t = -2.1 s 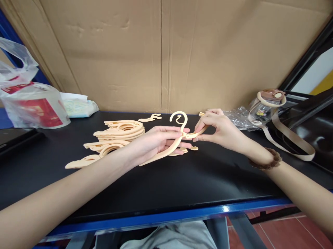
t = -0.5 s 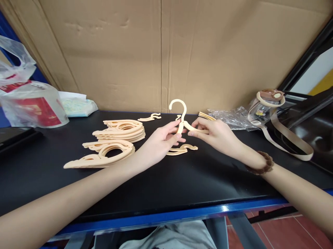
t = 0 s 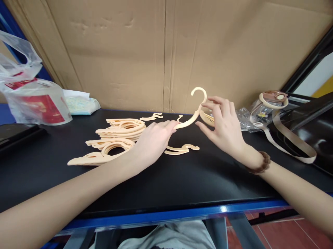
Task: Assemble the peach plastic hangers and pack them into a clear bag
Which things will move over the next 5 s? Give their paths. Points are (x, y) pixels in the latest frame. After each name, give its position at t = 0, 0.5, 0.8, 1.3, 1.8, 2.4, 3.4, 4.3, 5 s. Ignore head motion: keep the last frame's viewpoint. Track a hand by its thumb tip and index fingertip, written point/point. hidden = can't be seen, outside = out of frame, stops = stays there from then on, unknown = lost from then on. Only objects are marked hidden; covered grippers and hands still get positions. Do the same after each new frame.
peach folding hanger: (198, 113) (222, 120) (220, 122) (218, 126) (219, 130) (220, 126) (218, 130) stops
peach hanger end piece: (183, 147) (183, 147) (184, 146) (182, 142) (179, 140) (176, 129) (176, 134) hidden hidden
left hand: (175, 130)/(178, 127) (183, 137)/(184, 124) (186, 148)/(183, 148) (179, 135)/(175, 144) (185, 136)/(174, 148) (188, 131)/(168, 136) (187, 139)/(165, 139) (185, 141)/(165, 142) (183, 141)/(165, 142)
right hand: (199, 122)/(200, 108) (197, 127)/(191, 119) (199, 129)/(193, 123) (195, 131)/(193, 127) (197, 133)/(193, 132) (191, 137)/(185, 130) (192, 141)/(186, 137) (192, 142)/(184, 139) (192, 142)/(184, 141)

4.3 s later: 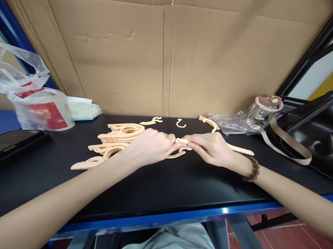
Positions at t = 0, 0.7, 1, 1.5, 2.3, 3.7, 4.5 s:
peach folding hanger: (213, 134) (213, 134) (213, 135) (210, 138) (202, 131) (186, 142) (176, 138)
peach hanger end piece: hidden hidden hidden hidden (172, 114) hidden (165, 114)
left hand: (183, 145)/(164, 146) (182, 145)/(164, 146) (181, 147)/(164, 149) (180, 148)/(166, 149) (162, 132)/(172, 136) (166, 127)/(178, 129) (182, 130)/(184, 132)
right hand: (190, 145)/(182, 143) (190, 146)/(182, 145) (189, 148)/(181, 146) (188, 148)/(181, 147) (193, 140)/(195, 131) (188, 145)/(184, 143) (185, 146)/(177, 135)

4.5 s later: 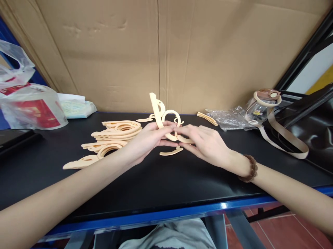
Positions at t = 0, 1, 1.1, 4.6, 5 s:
peach folding hanger: (173, 134) (153, 115) (151, 114) (176, 157) (168, 148)
peach hanger end piece: (160, 109) (133, 94) (130, 93) hidden hidden
left hand: (178, 126)/(181, 129) (162, 114)/(157, 107) (162, 113)/(157, 106) (181, 152)/(189, 150) (190, 173)/(198, 173)
right hand: (182, 143)/(173, 132) (191, 130)/(190, 133) (191, 136)/(199, 137) unknown

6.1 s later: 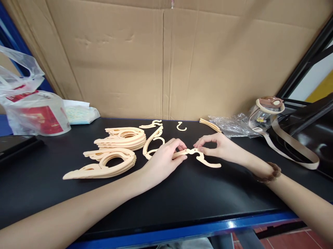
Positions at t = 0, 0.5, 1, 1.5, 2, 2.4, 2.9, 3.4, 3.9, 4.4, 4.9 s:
peach folding hanger: (153, 149) (155, 148) (155, 148) (155, 149) (155, 149) (153, 149) (153, 148) (167, 155) (174, 163) (180, 158) (196, 165)
peach hanger end piece: (203, 160) (202, 154) (203, 153) (204, 158) (202, 155) (198, 156) (196, 154) (212, 169) (210, 164) (196, 155) (201, 161)
left hand: (185, 157)/(186, 154) (188, 153)/(193, 144) (185, 150)/(194, 140) (188, 155)/(191, 153) (187, 158)/(188, 157) (187, 158)/(188, 158) (187, 159)/(185, 157) (190, 169)/(201, 165) (171, 147)/(180, 146) (167, 147)/(176, 141) (176, 158)/(191, 155)
right hand: (198, 150)/(197, 153) (199, 152)/(201, 154) (198, 153)/(190, 145) (199, 161)/(192, 158) (197, 160)/(197, 158) (198, 155)/(196, 158) (198, 153)/(197, 159) (197, 152)/(199, 151) (199, 175)/(200, 169) (200, 163)/(193, 155) (201, 148)/(199, 144)

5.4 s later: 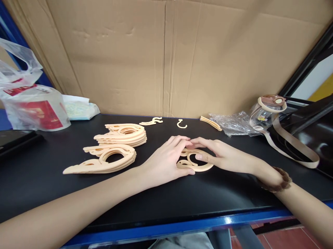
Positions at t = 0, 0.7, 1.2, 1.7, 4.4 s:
peach folding hanger: (195, 160) (194, 159) (193, 159) (193, 159) (105, 158)
pair of peach hanger end pieces: (151, 121) (151, 121) (151, 121) (151, 121) (158, 120)
left hand: (193, 171)/(196, 147) (194, 169)/(190, 152) (194, 169)/(190, 154) (193, 170)/(189, 155) (154, 125)/(156, 128)
right hand: (196, 157)/(186, 146) (196, 155)/(197, 164) (194, 158)/(195, 167) (196, 151)/(197, 158) (185, 136)/(182, 126)

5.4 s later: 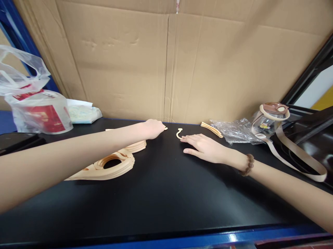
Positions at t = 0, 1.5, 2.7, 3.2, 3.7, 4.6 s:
peach hanger hook: (180, 134) (181, 145) (181, 145) (189, 176) (197, 130) (196, 148)
pair of peach hanger end pieces: (162, 129) (174, 138) (178, 169) (178, 168) (177, 172) hidden
pair of curved peach hanger arms: (212, 129) (208, 127) (184, 149) (185, 149) (188, 152) (179, 154)
left hand: (161, 131)/(160, 136) (163, 150)/(172, 152) (167, 162)/(173, 157) (163, 161)/(177, 155) (161, 162)/(176, 161) (189, 167)/(194, 164)
right hand: (185, 152)/(180, 142) (207, 131)/(210, 131) (189, 151)/(184, 149) (192, 167)/(187, 169) (204, 135)/(204, 137) (190, 159)/(199, 168)

